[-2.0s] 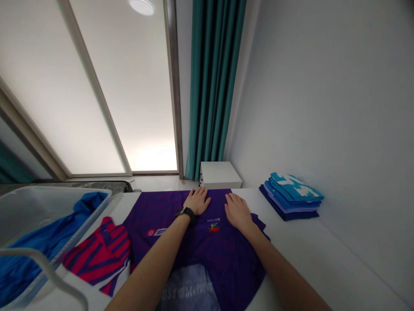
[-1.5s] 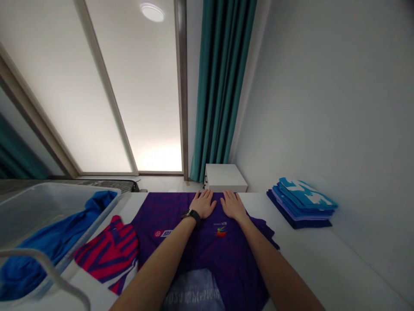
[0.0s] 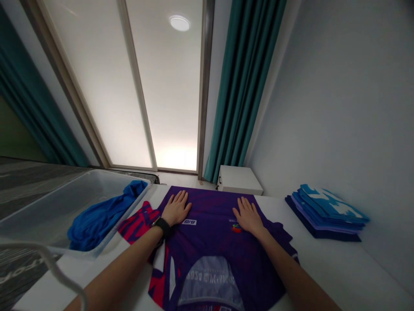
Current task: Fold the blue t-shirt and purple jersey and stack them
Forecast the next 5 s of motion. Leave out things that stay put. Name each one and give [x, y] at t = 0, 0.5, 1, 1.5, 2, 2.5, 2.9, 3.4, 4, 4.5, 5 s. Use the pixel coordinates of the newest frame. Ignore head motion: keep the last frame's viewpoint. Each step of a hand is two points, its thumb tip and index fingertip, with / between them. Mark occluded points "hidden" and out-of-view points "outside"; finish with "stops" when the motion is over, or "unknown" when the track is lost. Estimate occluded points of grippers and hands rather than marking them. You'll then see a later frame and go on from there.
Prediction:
left hand: [191, 204]/[189, 194] [195, 212]/[195, 201] [197, 241]/[201, 223] [194, 239]/[198, 221] [201, 250]/[206, 227] [203, 274]/[211, 245] [203, 284]/[211, 254] [245, 248]/[249, 241] [255, 231]/[256, 234] stops
right hand: [234, 208]/[239, 199] [228, 215]/[232, 204] [218, 244]/[220, 225] [228, 238]/[229, 221] [231, 240]/[231, 222] [222, 274]/[220, 245] [224, 291]/[218, 258] [261, 254]/[251, 240] [269, 251]/[259, 240] [286, 228]/[288, 228] [302, 218]/[300, 214]

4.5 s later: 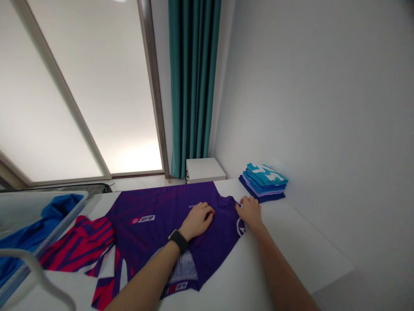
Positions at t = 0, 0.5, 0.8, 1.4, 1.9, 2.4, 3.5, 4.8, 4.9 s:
left hand: [212, 214]/[214, 216] [212, 213]/[215, 216] [213, 216]/[217, 212] [218, 224]/[223, 213] [218, 225]/[223, 213] [220, 227]/[221, 209] [227, 232]/[222, 210] [225, 229]/[222, 212] [223, 225]/[221, 211]
right hand: [238, 203]/[240, 203] [247, 192]/[246, 189] [242, 202]/[239, 196] [244, 192]/[239, 183] [230, 210]/[231, 200] [226, 211]/[226, 199] [233, 212]/[234, 201] [255, 217]/[255, 206] [252, 212]/[251, 202]

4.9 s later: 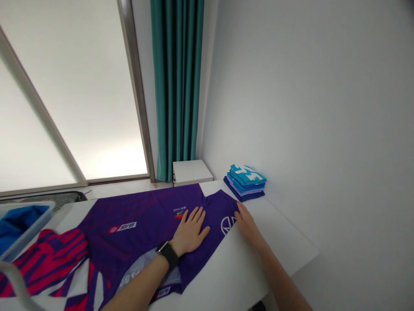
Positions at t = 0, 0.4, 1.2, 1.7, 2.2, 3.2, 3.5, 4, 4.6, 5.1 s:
purple jersey: [155, 232] [152, 232] [152, 234] [146, 244] [146, 244] [146, 244] [151, 244] [154, 240] stops
left hand: [208, 226]/[207, 212] [184, 196]/[193, 200] [182, 210]/[189, 207] [150, 257]/[164, 237] [135, 280]/[149, 247] [175, 233]/[183, 222] [191, 208]/[195, 204] [200, 207]/[200, 206] [199, 201]/[200, 196] [202, 204]/[202, 194]
right hand: [236, 211]/[236, 201] [198, 213]/[192, 201] [207, 230]/[207, 214] [180, 247]/[178, 226] [173, 259]/[174, 231] [198, 218]/[192, 207] [209, 203]/[199, 199] [215, 202]/[208, 203] stops

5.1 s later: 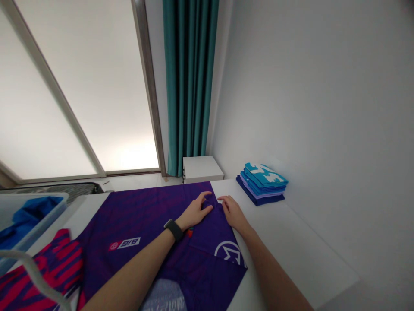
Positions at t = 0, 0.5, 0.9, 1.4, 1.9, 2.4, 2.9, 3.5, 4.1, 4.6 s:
left hand: [212, 206]/[212, 194] [208, 199]/[211, 195] [199, 190]/[207, 194] [205, 194]/[210, 198] [218, 221]/[223, 213] [219, 225]/[224, 215] [209, 199]/[215, 205] [209, 201]/[209, 193] [199, 219]/[204, 204] [186, 222]/[193, 212]
right hand: [224, 203]/[217, 201] [225, 205]/[220, 204] [207, 220]/[198, 214] [231, 202]/[237, 213] [249, 211]/[246, 199] [252, 205]/[245, 195] [222, 207]/[215, 192] [233, 238]/[225, 232] [231, 244]/[223, 233] [229, 250]/[221, 238]

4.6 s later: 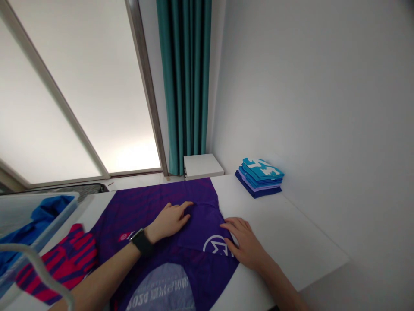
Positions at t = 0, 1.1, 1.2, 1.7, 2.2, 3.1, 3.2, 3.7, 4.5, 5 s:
left hand: [188, 214]/[194, 205] [201, 204]/[207, 197] [201, 204]/[206, 196] [192, 204]/[197, 198] [192, 204]/[196, 202] [190, 201]/[193, 197] [191, 203]/[194, 196] [194, 207]/[194, 194] [195, 226]/[199, 208] [189, 194]/[189, 185]
right hand: [228, 238]/[220, 227] [221, 203]/[213, 201] [218, 204]/[212, 202] [215, 203]/[217, 203] [217, 201]/[218, 202] [204, 217]/[202, 202] [202, 221]/[202, 204] [209, 223]/[207, 205] [211, 226]/[208, 210] [211, 225]/[208, 210]

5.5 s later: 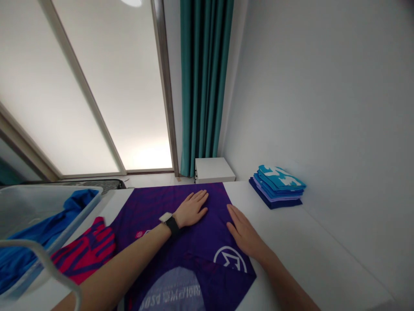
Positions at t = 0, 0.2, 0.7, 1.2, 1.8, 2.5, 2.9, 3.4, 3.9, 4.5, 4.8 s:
left hand: [206, 208]/[210, 195] [211, 226]/[217, 212] [210, 226]/[216, 213] [211, 227]/[216, 213] [212, 228]/[216, 213] [207, 223]/[210, 208] [206, 222]/[209, 207] [206, 223]/[209, 207] [199, 229]/[200, 230] [192, 250]/[192, 251] [190, 250]/[192, 251]
right hand: [229, 223]/[227, 206] [242, 212]/[235, 202] [237, 210]/[229, 209] [233, 213]/[227, 213] [235, 216]/[229, 212] [230, 223]/[225, 210] [238, 218]/[230, 207] [216, 237]/[217, 215] [234, 219]/[228, 206] [227, 243]/[219, 224] [235, 256]/[227, 233]

